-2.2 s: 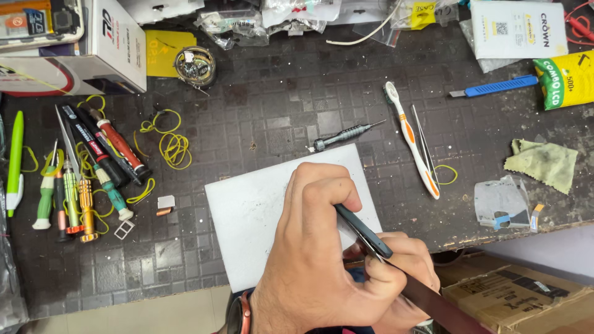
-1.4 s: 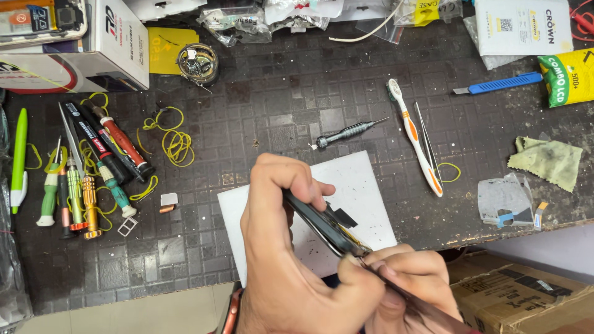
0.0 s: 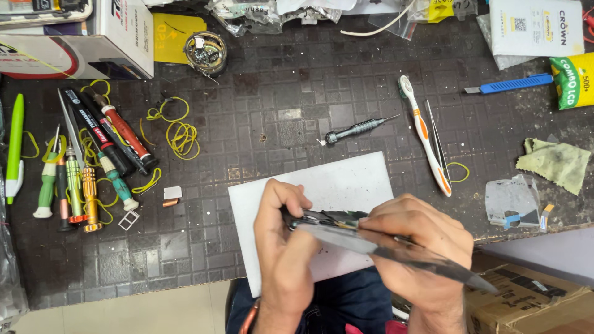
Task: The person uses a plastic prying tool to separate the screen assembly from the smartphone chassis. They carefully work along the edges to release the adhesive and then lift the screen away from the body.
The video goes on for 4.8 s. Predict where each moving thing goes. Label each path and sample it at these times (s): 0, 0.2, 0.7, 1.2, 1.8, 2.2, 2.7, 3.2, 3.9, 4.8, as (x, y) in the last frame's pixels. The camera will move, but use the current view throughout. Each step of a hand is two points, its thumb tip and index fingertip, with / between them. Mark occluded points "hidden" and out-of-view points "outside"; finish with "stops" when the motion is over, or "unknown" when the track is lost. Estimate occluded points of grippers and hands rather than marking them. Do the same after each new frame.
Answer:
dark teal smartphone: (329, 221) (322, 216) (315, 212) (316, 216) (322, 218) (321, 217) (323, 217) (324, 218) (331, 220) (321, 216)
black and orange plastic prying sheet: (394, 252) (342, 222) (329, 204) (329, 212) (335, 272) (356, 272) (370, 274) (434, 276) (444, 295) (354, 291)
left hand: (310, 231)/(298, 213) (293, 222)/(293, 215) (323, 233)/(296, 215) (339, 229)/(295, 202) (332, 241)/(301, 227) (321, 233)/(302, 222) (313, 229)/(301, 208) (344, 227)/(298, 209) (345, 229)/(297, 211) (308, 226)/(296, 215)
right hand: (358, 230)/(371, 218) (351, 229)/(361, 216) (341, 219)/(356, 206) (338, 226)/(354, 214) (347, 240)/(348, 215) (346, 250)/(349, 214) (367, 247)/(361, 210) (371, 233)/(378, 226) (380, 239)/(393, 223) (334, 234)/(348, 209)

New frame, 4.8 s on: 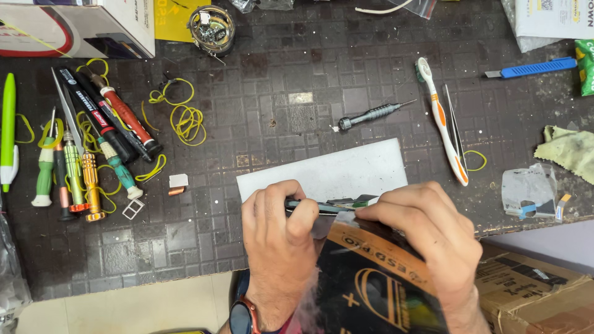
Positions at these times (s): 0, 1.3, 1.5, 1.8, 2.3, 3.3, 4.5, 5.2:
dark teal smartphone: (334, 208) (328, 211) (328, 210) (321, 202) (322, 208) (357, 196) (396, 225) (424, 216)
black and orange plastic prying sheet: (376, 288) (289, 276) (279, 276) (263, 250) (271, 271) (455, 260) (564, 270) (562, 263)
left hand: (320, 217)/(309, 207) (322, 220)/(305, 216) (320, 217)/(301, 200) (321, 231)/(302, 195) (311, 213)/(298, 199) (362, 229)/(299, 203) (398, 235)/(396, 208) (397, 225)/(445, 220)
right hand: (352, 228)/(369, 201) (343, 246)/(350, 211) (357, 246)/(350, 214) (361, 226)/(354, 208) (371, 239)/(357, 216) (410, 210)/(427, 205) (445, 227)/(448, 221) (438, 207)/(453, 204)

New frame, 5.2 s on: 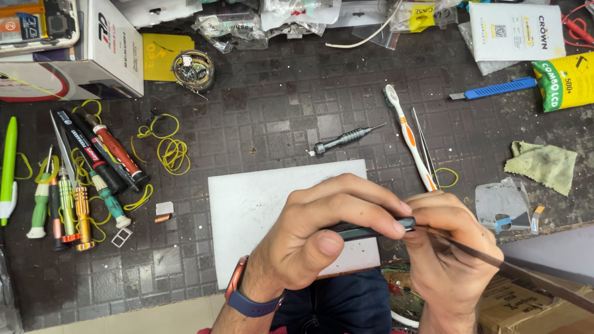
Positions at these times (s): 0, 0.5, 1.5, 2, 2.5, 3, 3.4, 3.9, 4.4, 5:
dark teal smartphone: (362, 231) (357, 217) (359, 215) (363, 238) (361, 235) (367, 240) (363, 236) (371, 227) (376, 235) (359, 233)
black and orange plastic prying sheet: (510, 269) (504, 254) (499, 244) (499, 261) (487, 253) (459, 294) (406, 292) (482, 238) (488, 246) (459, 302)
left hand: (325, 240)/(391, 233) (324, 223)/(386, 219) (304, 220)/(383, 216) (296, 241)/(398, 223) (293, 235)/(387, 229) (312, 241)/(391, 232) (312, 239)/(390, 228) (312, 231)/(389, 219) (314, 240)/(385, 224) (315, 237)/(387, 220)
right hand: (400, 221)/(415, 217) (392, 211)/(406, 208) (400, 221)/(414, 213) (402, 232)/(421, 221) (406, 242)/(429, 222) (414, 264)/(423, 242) (427, 295)/(422, 245) (448, 232)/(444, 223) (429, 252)/(445, 236) (436, 263)/(415, 265)

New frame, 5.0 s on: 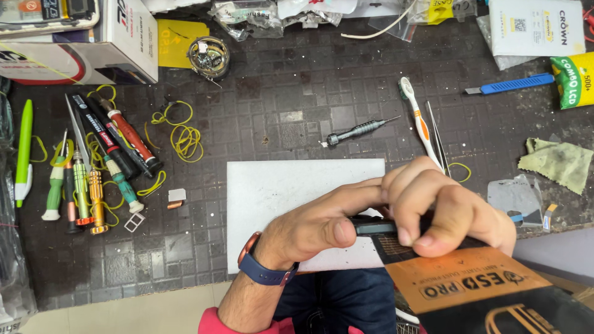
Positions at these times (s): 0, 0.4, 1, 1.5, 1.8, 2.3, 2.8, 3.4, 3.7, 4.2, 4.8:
dark teal smartphone: (379, 226) (369, 210) (371, 212) (379, 219) (374, 216) (366, 200) (369, 196) (371, 199) (374, 196) (369, 198) (357, 205)
black and orange plastic prying sheet: (483, 299) (489, 278) (481, 295) (553, 198) (555, 205) (505, 170) (489, 168) (487, 171) (492, 171) (487, 172) (492, 223)
white foam pad: (295, 199) (295, 199) (295, 199) (295, 199) (295, 199) (295, 199) (295, 199) (295, 199) (295, 199) (302, 214) (338, 221)
left hand: (337, 228)/(405, 215) (339, 214)/(401, 184) (340, 210)/(398, 178) (256, 146)/(312, 126) (319, 154)/(316, 136) (350, 219)/(344, 199) (353, 212)/(342, 196) (353, 215)/(342, 199) (352, 216)/(343, 201) (351, 218)/(343, 200) (332, 219)/(329, 196)
right hand: (459, 259)/(436, 260) (401, 235)/(402, 212) (394, 232)/(395, 211) (464, 213)/(465, 209) (465, 204)/(442, 182) (464, 201)/(470, 178) outside/(258, 279) (229, 333)/(246, 288) (326, 275)/(349, 265) (344, 273)/(354, 246) (393, 260)/(401, 242)

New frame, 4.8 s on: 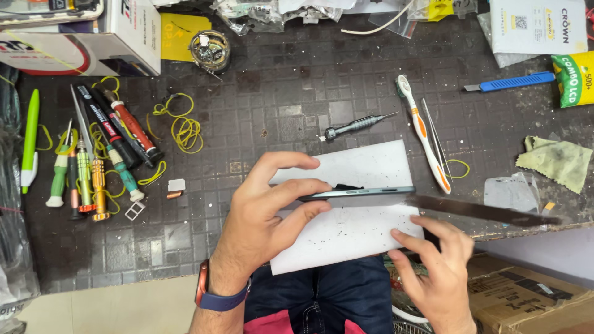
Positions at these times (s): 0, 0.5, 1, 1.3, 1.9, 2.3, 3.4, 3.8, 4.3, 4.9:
dark teal smartphone: (351, 195) (350, 204) (353, 211) (353, 210) (356, 211) (357, 210) (358, 209) (355, 206) (353, 211) (339, 217)
black and orange plastic prying sheet: (483, 212) (478, 230) (517, 250) (518, 257) (512, 275) (511, 275) (475, 266) (469, 270) (507, 268) (515, 278)
white foam pad: (334, 212) (344, 196) stops
left hand: (327, 209)/(324, 186) (327, 211)/(321, 193) (335, 218)/(327, 200) (336, 217)/(330, 200) (340, 219)/(334, 203) (339, 220)/(335, 203) (340, 218)/(338, 201) (340, 215)/(338, 198) (338, 215)/(336, 201) (308, 269)/(262, 178)
right hand: (390, 253)/(397, 235) (425, 229)/(449, 215) (425, 224)/(434, 221) (420, 223)/(432, 223) (422, 216)/(433, 220) (421, 214)/(430, 219) (422, 215)/(428, 206) (420, 224)/(425, 205) (411, 222)/(424, 220) (405, 230)/(421, 224)

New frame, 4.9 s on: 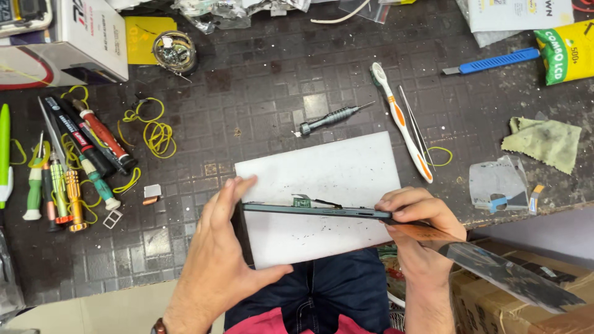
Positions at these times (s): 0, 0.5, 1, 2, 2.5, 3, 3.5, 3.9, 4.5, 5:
dark teal smartphone: (317, 212) (319, 208) (320, 207) (324, 213) (324, 211) (326, 211) (328, 210) stops
black and orange plastic prying sheet: (492, 265) (488, 275) (457, 284) (433, 287) (455, 283) (445, 285) (441, 286) (463, 276) (432, 282) (423, 287)
left hand: (288, 267)/(231, 178) (309, 239)/(232, 158) (290, 173)/(273, 180) (297, 184)/(273, 187) stops
right hand: (383, 222)/(399, 216) (386, 229)/(399, 228) (389, 238)/(399, 238) (386, 241)/(396, 237) (399, 235)/(407, 232) (406, 235)/(406, 234) (388, 232)/(398, 234) (402, 237)/(405, 230) (388, 226)/(396, 221) (389, 231)/(402, 228)

